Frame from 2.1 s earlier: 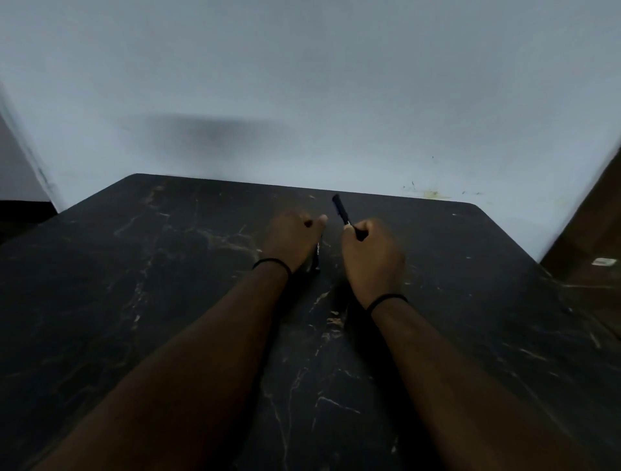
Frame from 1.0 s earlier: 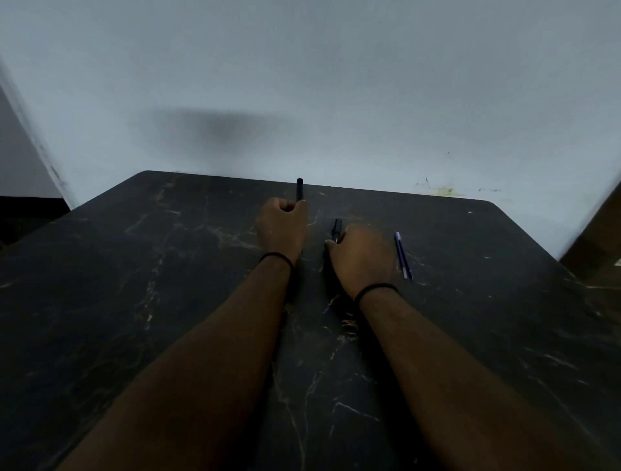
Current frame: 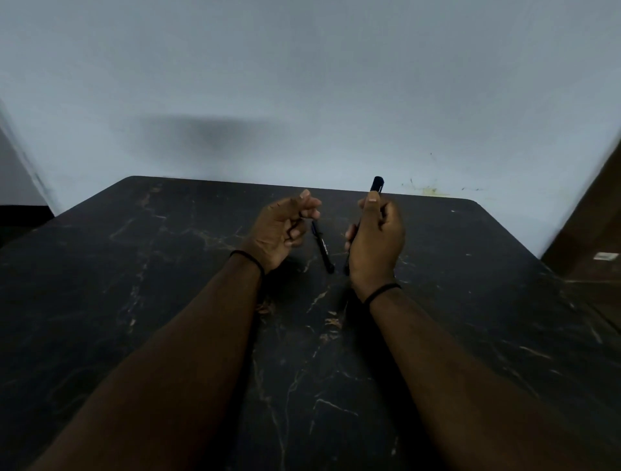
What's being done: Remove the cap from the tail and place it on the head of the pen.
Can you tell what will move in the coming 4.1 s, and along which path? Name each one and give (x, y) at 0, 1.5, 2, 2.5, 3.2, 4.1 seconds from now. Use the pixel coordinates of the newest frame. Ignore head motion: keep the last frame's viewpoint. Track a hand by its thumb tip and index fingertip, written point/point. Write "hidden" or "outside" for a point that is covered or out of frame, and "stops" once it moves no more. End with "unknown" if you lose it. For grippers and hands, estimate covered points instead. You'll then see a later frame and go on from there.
dark barrel of blue pen: (367, 209) (341, 227) (330, 223) (328, 222) (337, 231) (344, 222)
dark blue pen cap: hidden (336, 214) (317, 207) (311, 207) (263, 211) hidden
black pen grip with blue tip: hidden hidden hidden hidden (321, 215) (334, 203)
left hand: (305, 196)/(317, 206) (312, 213)/(311, 228) (312, 202)/(322, 201) (308, 205)/(319, 205) (265, 200)/(269, 217) (298, 191)/(303, 203)
right hand: (372, 196)/(359, 211) (332, 222)/(335, 246) (324, 223)/(322, 227) (324, 216)/(329, 240) (325, 215)/(338, 246) (343, 214)/(342, 228)

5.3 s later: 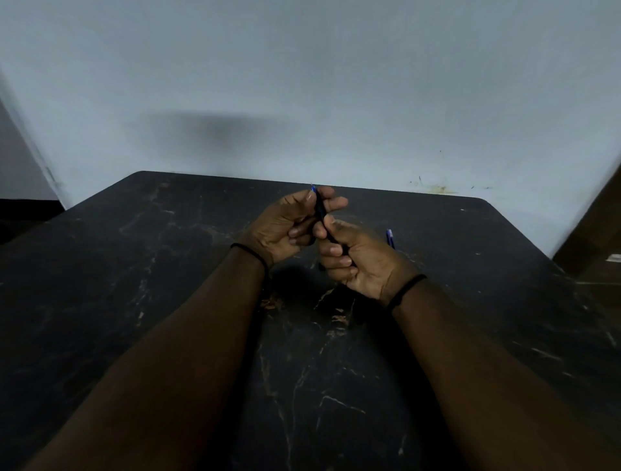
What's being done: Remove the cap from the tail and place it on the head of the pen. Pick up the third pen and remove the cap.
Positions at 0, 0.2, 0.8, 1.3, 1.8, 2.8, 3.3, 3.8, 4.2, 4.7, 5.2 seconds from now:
dark barrel of blue pen: (333, 238) (331, 235) (331, 221) (332, 221) (330, 220) (342, 229) (349, 229) (351, 229) (384, 213) (358, 223) (334, 206)
blue ink refill: hidden hidden hidden hidden hidden (324, 214) (333, 216) (334, 214) (378, 188) (361, 188) (432, 178)
left hand: (319, 197)/(335, 198) (317, 196)/(327, 201) (314, 198)/(325, 199) (318, 199)/(325, 200) (317, 200)/(326, 201) (310, 192)/(317, 196) (295, 206)/(282, 230) (294, 216)/(276, 223) (346, 217)/(342, 212) (356, 228)/(347, 229) (338, 206)/(326, 219)
right hand: (324, 215)/(322, 234) (322, 215)/(321, 235) (326, 222)/(333, 217) (323, 218)/(330, 216) (326, 215)/(324, 221) (329, 220)/(328, 235) (340, 219)/(341, 237) (338, 218)/(341, 235) (373, 196)/(371, 196) (356, 195)/(359, 192) (435, 175)/(433, 172)

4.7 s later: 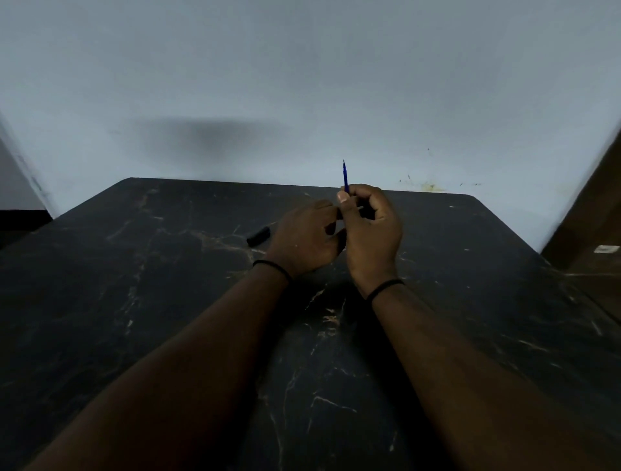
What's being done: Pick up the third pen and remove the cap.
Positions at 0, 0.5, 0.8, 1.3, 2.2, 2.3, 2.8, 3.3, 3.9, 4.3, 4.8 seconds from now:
dark barrel of blue pen: (346, 223) (322, 207) (331, 209) (328, 208) (327, 208) (327, 210) (326, 209) (326, 208) (326, 208) (326, 208) (315, 205)
blue ink refill: (346, 188) (414, 176) (395, 191) (396, 214) (387, 250) (386, 249) (386, 241) (386, 241) hidden hidden hidden
blue ink refill: (380, 250) (380, 250) (380, 250) (380, 250) (380, 250) (380, 250) (380, 250) (381, 251) (372, 245) (349, 248) (348, 210)
left hand: (344, 228)/(336, 229) (326, 207)/(315, 220) (337, 210)/(321, 225) (333, 210)/(321, 224) (332, 213)/(322, 223) (331, 212)/(319, 224) (331, 211)/(315, 228) (331, 211)/(318, 226) (331, 212)/(319, 225) (329, 212)/(317, 224) (319, 208)/(312, 217)
right hand: (343, 195)/(346, 192) (420, 173)/(417, 171) (399, 193)/(395, 198) (404, 211)/(393, 207) (397, 243)/(402, 258) (394, 242)/(401, 259) (390, 244)/(398, 262) (384, 235)/(386, 240) (368, 239)/(379, 247) (353, 243)/(367, 245) (350, 216)/(356, 208)

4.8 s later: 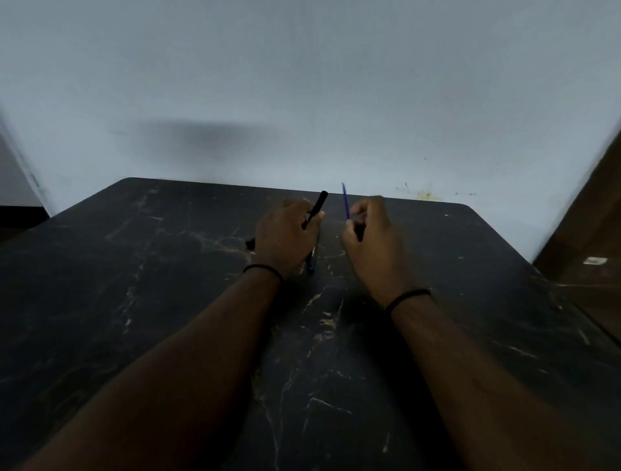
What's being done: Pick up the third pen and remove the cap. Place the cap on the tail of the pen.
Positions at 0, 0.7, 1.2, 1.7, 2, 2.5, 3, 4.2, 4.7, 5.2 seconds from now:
dark barrel of blue pen: (314, 210) (317, 215) (335, 218) (359, 217) (354, 235) (357, 232) (358, 233) (339, 241) stops
black pen grip with blue tip: hidden hidden hidden hidden (308, 249) (307, 254) hidden (297, 211) (295, 210) (302, 213)
blue ink refill: (347, 216) (380, 200) (366, 203) (381, 191) (354, 200) (353, 202) (353, 202) (316, 227) stops
left hand: (318, 213)/(310, 221) (320, 214)/(315, 214) (334, 221)/(330, 218) (331, 212)/(323, 216) (265, 204)/(263, 216) (311, 238)/(289, 246) (298, 237)/(278, 238) (292, 201)/(297, 211) (290, 201)/(296, 211) (301, 202)/(303, 211)
right hand: (348, 222)/(354, 214) (367, 201)/(376, 199) (353, 206)/(362, 203) (366, 204)/(368, 203) (353, 214)/(354, 212) (351, 216)/(354, 212) (351, 216)/(354, 214) (325, 236)/(326, 232) stops

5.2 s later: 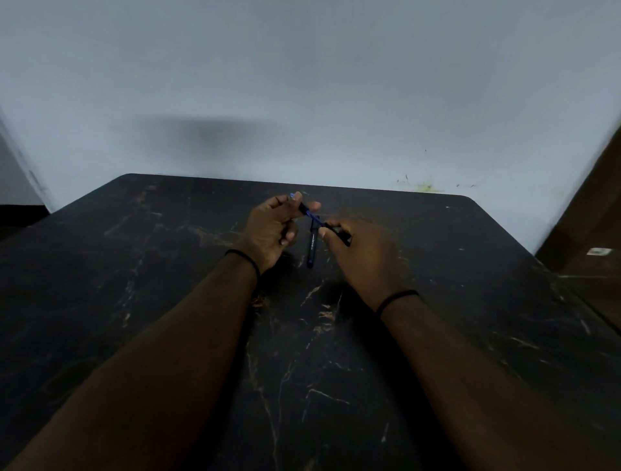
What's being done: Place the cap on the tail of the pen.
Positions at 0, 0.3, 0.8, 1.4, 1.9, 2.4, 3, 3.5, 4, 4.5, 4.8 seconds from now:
dark barrel of blue pen: (338, 232) (341, 230) (340, 230) (336, 230) (336, 230) (336, 231) (330, 228) (333, 231) (334, 231) (320, 228) (317, 228)
black pen grip with blue tip: (300, 205) (308, 208) (312, 210) (312, 210) (312, 210) (312, 210) (312, 210) (311, 210) (310, 208) (303, 206) (298, 205)
left hand: (300, 195)/(302, 204) (306, 201)/(305, 210) (310, 205)/(311, 210) (309, 206)/(314, 206) (308, 209)/(313, 206) (309, 210)/(313, 206) (308, 210)/(314, 205) (306, 210)/(313, 205) (311, 206)/(315, 207) (305, 205)/(309, 207) (302, 202)/(305, 205)
right hand: (325, 228)/(324, 225) (326, 226)/(329, 214) (329, 230)/(334, 229) (320, 234)/(336, 220) (321, 232)/(334, 224) (325, 234)/(338, 230) (330, 223)/(338, 245) (319, 232)/(329, 226) (325, 232)/(332, 235) (320, 228)/(316, 243) (314, 237)/(314, 240)

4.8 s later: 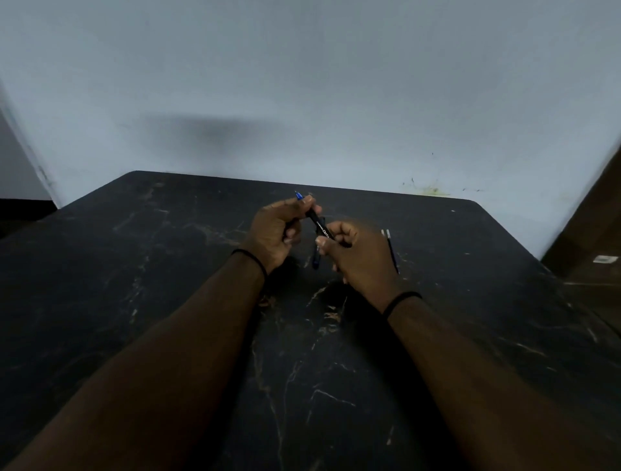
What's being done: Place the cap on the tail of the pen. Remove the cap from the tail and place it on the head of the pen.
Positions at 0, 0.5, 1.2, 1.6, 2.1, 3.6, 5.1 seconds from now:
dark blue pen cap: hidden hidden (271, 213) (268, 208) (280, 206) (311, 211) hidden
black pen grip with blue tip: (307, 206) (307, 201) (313, 202) (302, 212) (297, 223) hidden hidden
left hand: (309, 203)/(312, 206) (292, 184)/(303, 199) (278, 214)/(273, 215) (262, 198)/(274, 198) (272, 201)/(288, 197) (297, 204)/(314, 208) (299, 207)/(306, 210)
right hand: (321, 238)/(320, 241) (327, 229)/(320, 239) (333, 231)/(329, 240) (324, 237)/(322, 245) (317, 242)/(317, 253) (327, 231)/(329, 245) (327, 231)/(341, 240)

